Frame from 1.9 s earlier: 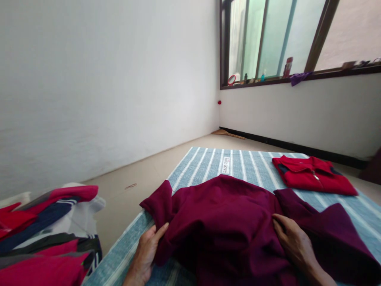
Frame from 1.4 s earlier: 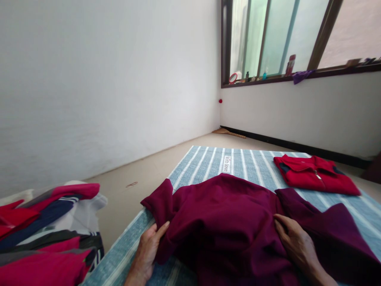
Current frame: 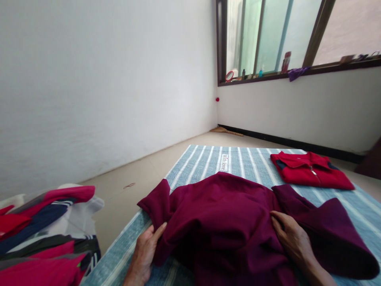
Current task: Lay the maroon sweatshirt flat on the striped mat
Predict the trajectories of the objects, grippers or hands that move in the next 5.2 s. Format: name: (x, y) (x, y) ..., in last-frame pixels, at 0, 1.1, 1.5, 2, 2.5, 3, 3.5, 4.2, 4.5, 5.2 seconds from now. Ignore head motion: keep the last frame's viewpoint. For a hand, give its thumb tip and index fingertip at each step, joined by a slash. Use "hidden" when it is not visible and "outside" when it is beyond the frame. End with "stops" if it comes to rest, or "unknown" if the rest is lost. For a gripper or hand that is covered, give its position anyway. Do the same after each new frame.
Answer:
maroon sweatshirt: (223, 222) (223, 222) (223, 222) (219, 219) (216, 220) (215, 214) (218, 199) (227, 197) (230, 201) (224, 209)
left hand: (169, 225)/(169, 222) (168, 224)/(169, 221) (168, 226)/(168, 220) (157, 218)/(153, 213) unknown
right hand: (273, 220)/(270, 214) (273, 220)/(270, 215) (273, 220)/(270, 214) (267, 193)/(264, 192) (256, 186)/(255, 187) (259, 193)/(262, 195) (263, 166)/(264, 165) (260, 186)/(260, 185) (266, 212)/(268, 211) (286, 219)/(289, 216)

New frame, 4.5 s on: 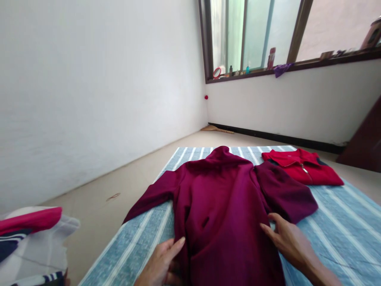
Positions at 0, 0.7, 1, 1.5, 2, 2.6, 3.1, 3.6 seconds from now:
maroon sweatshirt: (223, 214) (218, 223) (220, 231) (220, 232) stops
right hand: (263, 222)/(265, 220) (285, 230)/(287, 224) (288, 256)/(282, 241) outside/(295, 258) outside/(302, 270) outside/(306, 269) outside/(296, 275) outside

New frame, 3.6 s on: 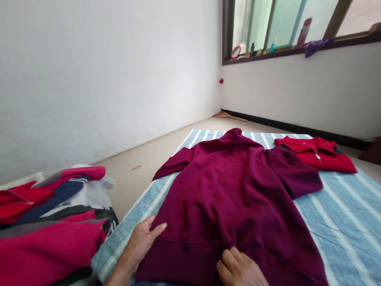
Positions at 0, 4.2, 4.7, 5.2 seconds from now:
left hand: (170, 222)/(169, 218) (156, 232)/(158, 221) (195, 227)/(200, 213) (221, 241)/(226, 226)

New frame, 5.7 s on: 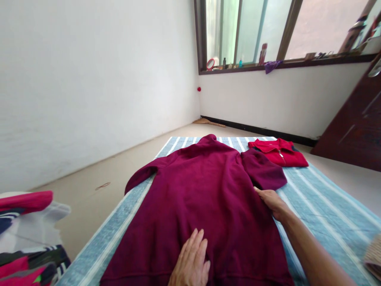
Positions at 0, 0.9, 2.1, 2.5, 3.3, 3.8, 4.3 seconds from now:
left hand: (202, 261)/(209, 244) (201, 261)/(208, 239) (205, 259)/(210, 237) (206, 260)/(210, 237) (208, 262)/(210, 236) (217, 248)/(214, 228) (235, 179)/(238, 177)
right hand: (251, 188)/(251, 200) (260, 200)/(261, 209) (279, 259)/(281, 268) (286, 285)/(278, 276) (234, 283)/(228, 242) (249, 241)/(244, 221) (250, 174)/(249, 172)

